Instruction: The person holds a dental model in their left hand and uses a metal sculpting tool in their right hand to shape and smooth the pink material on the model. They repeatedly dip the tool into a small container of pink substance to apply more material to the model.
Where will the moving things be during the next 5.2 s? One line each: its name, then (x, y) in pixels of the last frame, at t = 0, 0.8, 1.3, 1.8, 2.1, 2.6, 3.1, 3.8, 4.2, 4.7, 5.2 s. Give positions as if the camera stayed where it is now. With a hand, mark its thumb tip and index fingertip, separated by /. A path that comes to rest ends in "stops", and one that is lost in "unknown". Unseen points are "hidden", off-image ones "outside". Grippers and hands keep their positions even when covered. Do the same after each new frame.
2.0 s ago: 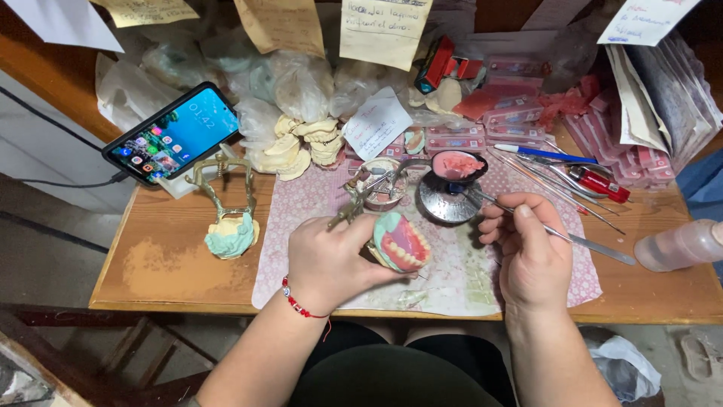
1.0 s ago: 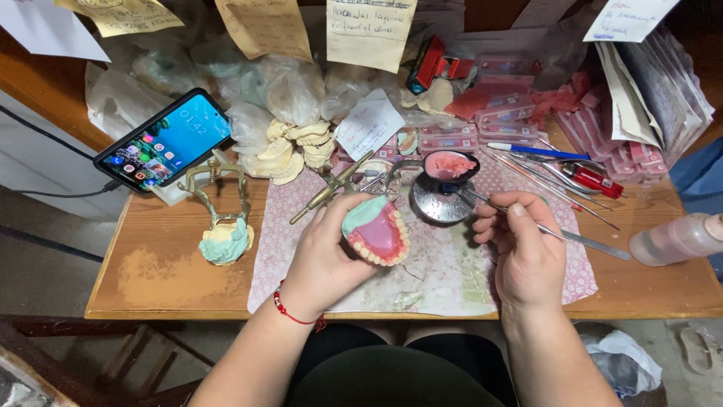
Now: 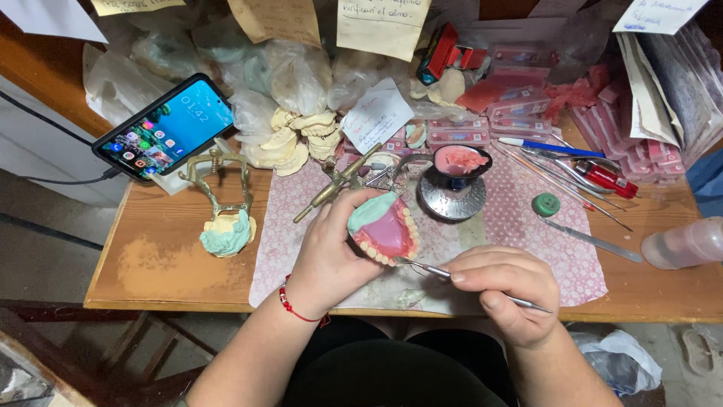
metal sculpting tool: (474, 285) (477, 284) (475, 285) (468, 285) (469, 286) (479, 273) (480, 279) (480, 285) (475, 283) (477, 284) (500, 266)
right hand: (485, 297)/(456, 282) (488, 293)/(459, 281) (485, 297)/(455, 280) (480, 298)/(450, 277) (481, 300)/(451, 280) (491, 278)/(457, 269) (488, 287)/(459, 273) (486, 291)/(459, 279) (483, 292)/(453, 276) (484, 293)/(456, 279) (511, 280)/(476, 263)

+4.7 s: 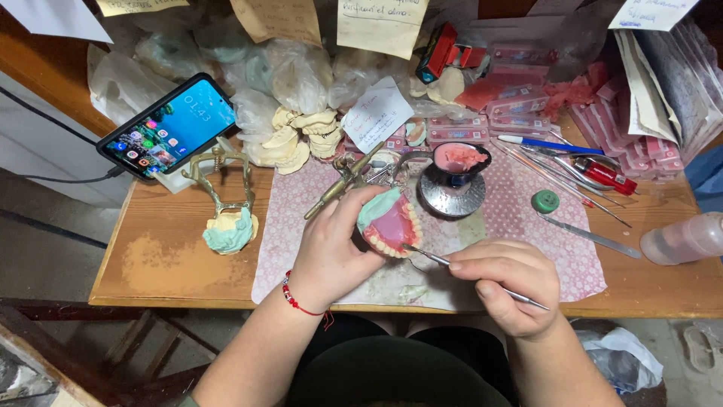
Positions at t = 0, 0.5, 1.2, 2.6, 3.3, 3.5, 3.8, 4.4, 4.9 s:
pink wax denture model on brass articulator: (390, 223) (390, 223) (370, 218) (381, 220) stops
metal sculpting tool: (476, 277) (498, 259) (527, 208) (529, 209) (529, 209) (530, 209) (530, 210) (481, 268) (477, 271)
left hand: (390, 248)/(385, 192) (395, 248)/(385, 192) (403, 277)/(370, 192) (391, 254)/(371, 192) (392, 254)/(371, 193) (393, 252)/(371, 192) stops
right hand: (482, 285)/(455, 272) (509, 272)/(475, 257) (523, 198)/(505, 189) (525, 206)/(514, 194) (524, 206)/(513, 195) (524, 205)/(513, 195) (524, 205)/(514, 195) (486, 277)/(461, 265) (483, 280)/(457, 271)

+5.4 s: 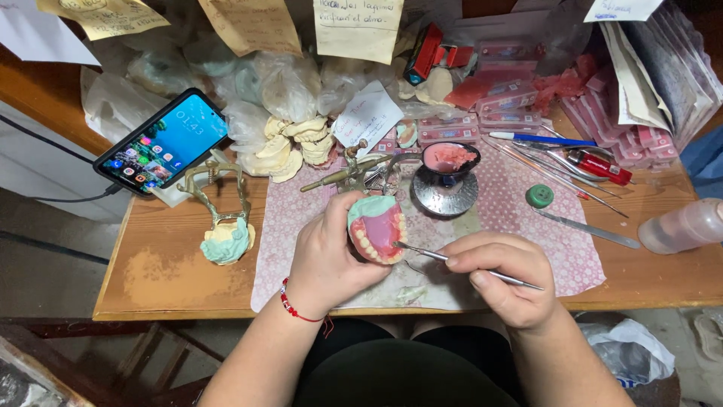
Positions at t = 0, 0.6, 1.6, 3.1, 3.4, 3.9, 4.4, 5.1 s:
pink wax denture model on brass articulator: (376, 228) (379, 230) (385, 236) (388, 236) (389, 236) (390, 235) (385, 234) (377, 232)
metal sculpting tool: (470, 267) (475, 269) (478, 268) (467, 277) (466, 275) (469, 280) (464, 280) (457, 292)
left hand: (394, 255)/(369, 197) (394, 261)/(371, 197) (391, 270)/(378, 206) (398, 267)/(381, 207) (398, 265)/(380, 206) (399, 264)/(380, 206) (401, 261)/(375, 205) (403, 264)/(363, 203)
right hand: (474, 276)/(451, 267) (480, 276)/(455, 270) (483, 277)/(461, 271) (470, 282)/(446, 278) (466, 281)/(443, 277) (471, 285)/(446, 281) (467, 288)/(441, 280) (464, 305)/(435, 286)

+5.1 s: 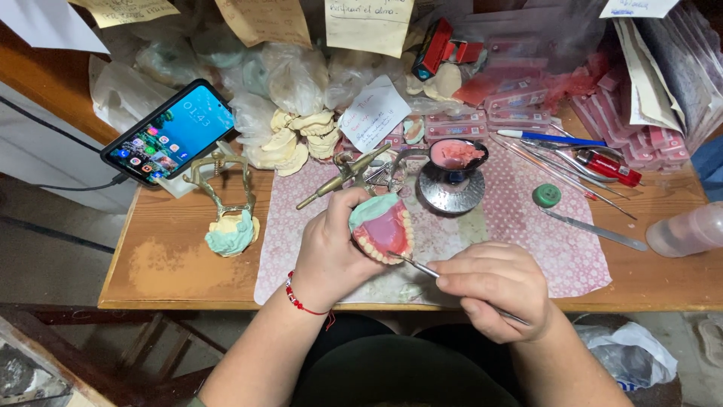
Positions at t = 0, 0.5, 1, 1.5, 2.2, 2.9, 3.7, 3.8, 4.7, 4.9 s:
metal sculpting tool: (461, 289) (458, 289) (462, 275) (460, 272) (487, 254) (476, 263) (477, 263) (477, 262) (517, 229) (528, 207)
left hand: (406, 260)/(368, 198) (405, 253)/(368, 198) (406, 252)/(370, 194) (402, 253)/(374, 195) (389, 267)/(382, 194) (388, 274)/(393, 198) (388, 274)/(393, 198) (389, 275)/(393, 200) (394, 272)/(392, 199) (400, 279)/(387, 200)
right hand: (467, 303)/(438, 283) (466, 303)/(437, 281) (463, 284)/(440, 271) (461, 278)/(440, 267) (503, 263)/(475, 252) (488, 270)/(470, 264) (483, 273)/(467, 265) (482, 272)/(466, 264) (527, 237)/(511, 227) (529, 202)/(516, 198)

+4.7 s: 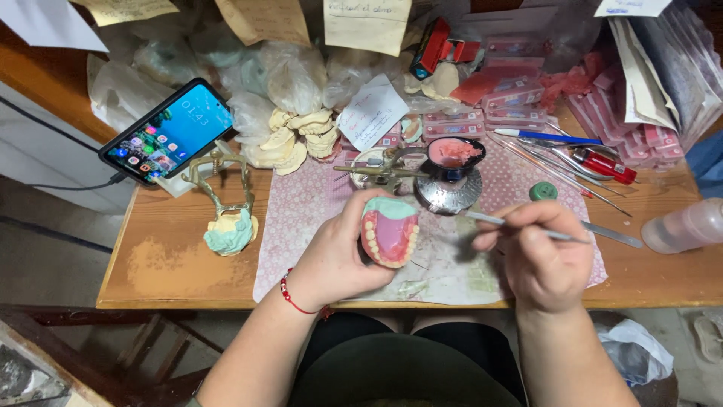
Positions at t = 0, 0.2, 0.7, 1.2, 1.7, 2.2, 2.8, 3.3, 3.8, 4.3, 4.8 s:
pink wax denture model on brass articulator: (389, 230) (388, 229) (385, 228) (376, 219) (379, 221) stops
metal sculpting tool: (517, 225) (527, 204) (525, 197) (537, 204) (529, 186) (536, 195) (477, 245) (514, 224) (525, 197) stops
left hand: (395, 268)/(393, 196) (401, 275)/(388, 197) (398, 266)/(385, 195) (390, 255)/(373, 189) (390, 257)/(375, 191) (394, 257)/(379, 192) stops
right hand: (527, 233)/(511, 224) (528, 199)/(516, 195) (524, 194)/(508, 182) (539, 200)/(525, 191) (535, 180)/(524, 175) (550, 195)/(535, 187) (479, 256)/(469, 251) (521, 222)/(500, 220) (523, 192)/(509, 184) stops

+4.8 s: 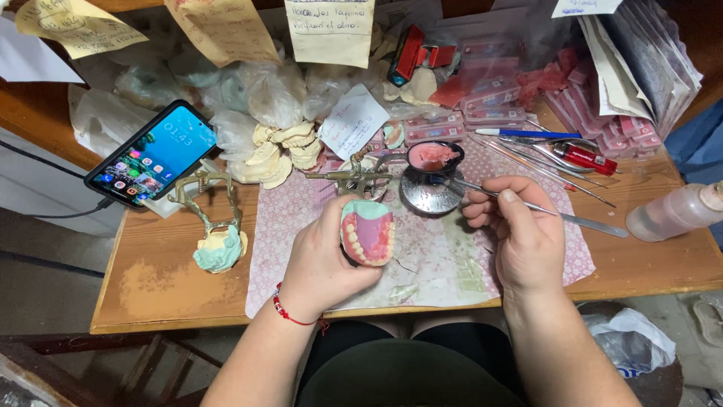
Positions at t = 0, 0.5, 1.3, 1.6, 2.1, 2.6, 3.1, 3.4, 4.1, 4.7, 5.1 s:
metal sculpting tool: (504, 197) (503, 198) (504, 198) (504, 198) (504, 198) (461, 243) (460, 247) (461, 247) (464, 246) (468, 250) (465, 260)
right hand: (503, 194)/(488, 184) (503, 193)/(489, 184) (501, 194)/(487, 185) (500, 194)/(487, 185) (503, 193)/(487, 186) (464, 251)/(445, 244) (462, 254)/(441, 251) (464, 253)/(444, 252) (468, 254)/(446, 251) (477, 262)/(453, 256) (477, 272)/(454, 266)

